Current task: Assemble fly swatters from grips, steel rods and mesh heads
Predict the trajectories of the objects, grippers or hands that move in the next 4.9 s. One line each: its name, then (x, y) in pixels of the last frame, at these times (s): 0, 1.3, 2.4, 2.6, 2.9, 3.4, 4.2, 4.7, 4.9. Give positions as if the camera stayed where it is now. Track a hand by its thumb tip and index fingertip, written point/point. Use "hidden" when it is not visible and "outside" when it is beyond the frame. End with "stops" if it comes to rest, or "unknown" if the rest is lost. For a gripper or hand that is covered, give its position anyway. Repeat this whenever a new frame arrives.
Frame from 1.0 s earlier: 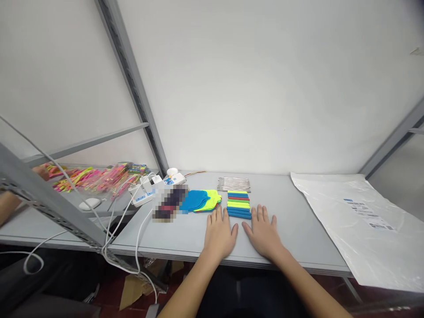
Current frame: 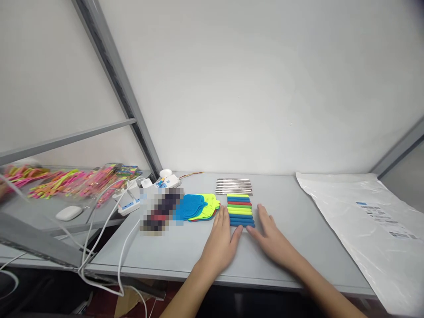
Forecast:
blue mesh swatter head: (191, 207) (191, 207) (191, 207) (191, 207) (191, 207) (190, 205) (189, 203) (206, 223) (208, 217)
telescopic steel rod: (234, 179) (234, 179) (234, 179) (234, 179) (234, 179) (234, 179) (231, 179) (227, 172) (234, 171)
left hand: (239, 228)/(227, 207) (240, 212)/(230, 196) (231, 241)/(228, 220) (216, 236)/(220, 226) (224, 240)/(226, 228) (191, 213)/(194, 204) (190, 216)/(198, 206) (203, 240)/(210, 232) (208, 232)/(215, 224)
right hand: (248, 226)/(258, 206) (241, 221)/(247, 195) (255, 234)/(261, 212) (259, 232)/(265, 213) (258, 231)/(266, 212) (257, 206)/(256, 202) (226, 177)/(228, 180) (226, 171)/(225, 174) (232, 172)/(228, 170)

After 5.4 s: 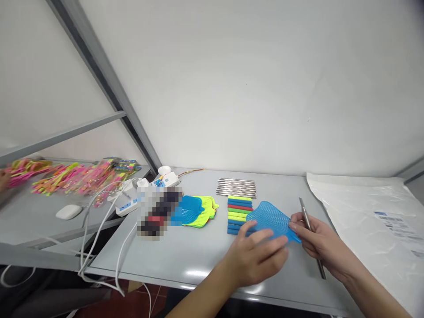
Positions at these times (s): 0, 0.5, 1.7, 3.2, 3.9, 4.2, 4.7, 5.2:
blue mesh swatter head: (270, 221) (279, 223) (270, 219) stops
telescopic steel rod: (312, 237) (315, 237) (304, 225) (286, 220) (256, 224) (263, 225) (258, 220) (248, 225)
blue handle grip: (234, 232) (234, 232) (245, 236) (247, 236) (243, 243) (249, 239) (228, 240) (224, 242)
left hand: (277, 255)/(286, 257) (227, 241)/(229, 232) (232, 243)/(236, 241) (253, 239)/(260, 237) (249, 239)/(256, 240) (252, 243)/(260, 237) (209, 214)/(230, 221) (205, 213)/(223, 225)
right hand: (290, 220)/(292, 225) (300, 235)/(300, 233) (300, 215)/(301, 233) (277, 209)/(277, 232) (249, 214)/(255, 235) (250, 213)/(245, 219) (269, 192)/(261, 212) (252, 201)/(244, 224)

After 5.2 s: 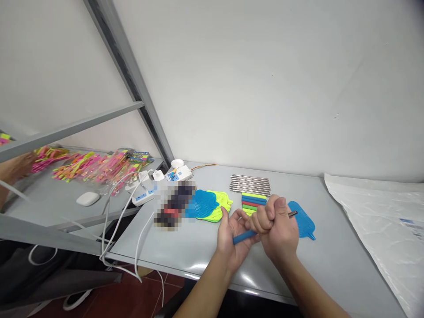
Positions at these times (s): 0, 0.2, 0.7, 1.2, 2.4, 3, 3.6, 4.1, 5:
blue mesh swatter head: (302, 221) (302, 221) (302, 221) (302, 221) (302, 221) (296, 215) (316, 209) (299, 202) (297, 197)
telescopic steel rod: (277, 222) (275, 226) (286, 216) (300, 214) (285, 223) (270, 229) (269, 231) (271, 231) (272, 227)
blue handle grip: (244, 237) (243, 239) (260, 237) (269, 237) (267, 242) (250, 260) (247, 262) (247, 264) (246, 267)
left hand: (223, 207)/(242, 220) (223, 209)/(242, 223) (246, 212)/(261, 229) (262, 249)/(257, 259) (273, 244)/(274, 252) (268, 241)/(270, 250) (267, 240)/(264, 252) (267, 239)/(265, 253) (270, 234)/(266, 250)
right hand: (282, 198)/(272, 220) (275, 201)/(269, 224) (296, 191)/(287, 210) (307, 186)/(300, 203) (294, 196)/(291, 221) (293, 214)/(306, 203) (314, 204)/(311, 206) (305, 202)/(299, 205) (296, 199)/(294, 207)

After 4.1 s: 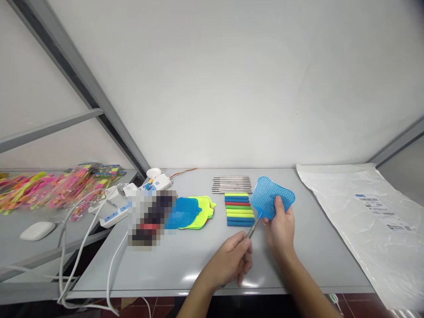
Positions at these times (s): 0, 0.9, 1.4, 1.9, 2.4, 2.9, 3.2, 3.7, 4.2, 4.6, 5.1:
blue mesh swatter head: (272, 197) (269, 193) (270, 188) (279, 192) (299, 180) (303, 176) (309, 174) (306, 175) (327, 150) (344, 162) (354, 164)
telescopic steel rod: (253, 229) (253, 225) (254, 223) (261, 225) (265, 221) (273, 213) (277, 212) (272, 213) (267, 200) (258, 209) (253, 209)
blue handle grip: (232, 268) (230, 271) hidden hidden hidden (240, 270) (242, 269) (233, 278) hidden hidden hidden
left hand: (249, 238)/(249, 253) (250, 232)/(249, 250) (255, 231)/(253, 247) (260, 231)/(266, 238) (252, 242)/(252, 259) (263, 234)/(263, 249) (265, 235)/(263, 250) (263, 229)/(266, 243) (244, 231)/(240, 250) (212, 242)/(207, 260) (200, 242)/(192, 261)
right hand: (279, 195)/(275, 199) (271, 194)/(271, 202) (272, 194)/(268, 204) (264, 212)/(260, 222) (280, 196)/(271, 203) (273, 205)/(270, 222) (278, 202)/(273, 218) (267, 213)/(258, 227) (264, 200)/(253, 210) (276, 188)/(264, 198) (262, 195)/(249, 197)

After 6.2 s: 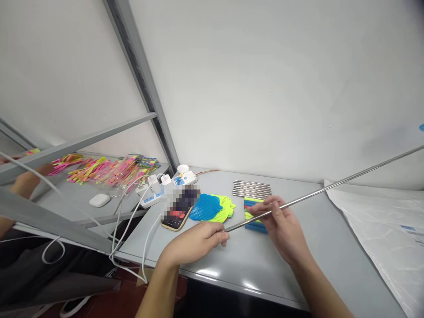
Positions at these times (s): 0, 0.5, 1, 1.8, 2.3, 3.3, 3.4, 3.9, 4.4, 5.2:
blue mesh swatter head: (421, 128) outside outside (370, 152) (309, 194) (295, 199) (292, 201) (306, 201) (299, 176) (300, 190)
telescopic steel rod: (317, 193) (328, 187) (327, 183) (291, 204) (260, 220) (252, 223) (254, 224) (276, 219) (289, 205) (311, 213)
blue handle grip: hidden (229, 238) (238, 237) (233, 240) (225, 241) (218, 241) (224, 242) (259, 229) (285, 224) (319, 228)
left hand: (227, 232)/(223, 246) (231, 238)/(229, 256) (241, 237)/(240, 256) (235, 238)/(237, 255) (227, 237)/(229, 255) (226, 242)/(227, 247) (231, 240)/(233, 250) (262, 227)/(264, 239) (285, 221)/(290, 222) (255, 227)/(259, 225)
right hand: (279, 199)/(270, 202) (317, 182)/(315, 193) (303, 180)/(293, 188) (294, 183)/(277, 189) (277, 194)/(257, 198) (298, 200)/(293, 202) (293, 202)/(287, 203) (309, 201)/(303, 200) (295, 211)/(285, 206) (314, 224)/(313, 218)

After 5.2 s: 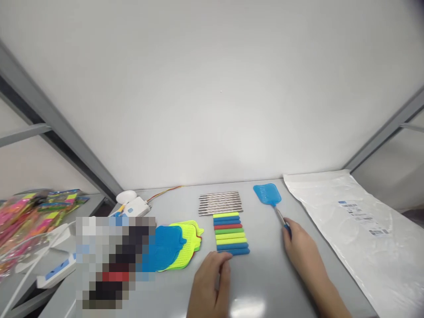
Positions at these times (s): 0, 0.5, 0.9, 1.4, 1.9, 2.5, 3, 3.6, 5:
blue mesh swatter head: (267, 193) (257, 194) stops
telescopic steel rod: (280, 216) (273, 216) (273, 218) (273, 221) (272, 226) stops
blue handle grip: (290, 234) (283, 230) hidden hidden hidden hidden (296, 257) stops
telescopic steel rod: (219, 193) (219, 193) (219, 193) (216, 194) (234, 206) (282, 230) (281, 230) (250, 235) (236, 271)
blue handle grip: (235, 252) (235, 252) (235, 252) (235, 252) (235, 252) (237, 263) (235, 264) (235, 262) (207, 302)
left hand: (228, 265)/(234, 259) (215, 260)/(221, 252) (186, 264)/(192, 254) (173, 276)/(180, 266) (213, 269)/(219, 262) (225, 280)/(231, 277) (241, 266)/(244, 257) (239, 266)/(246, 254) (171, 264)/(197, 283)
right hand: (285, 228)/(283, 220) (280, 227)/(278, 221) (232, 200)/(231, 202) (213, 192)/(216, 195) (232, 211)/(230, 205) (278, 219)/(272, 234) (288, 211)/(279, 234) (238, 230)/(240, 251) (226, 252)/(231, 302)

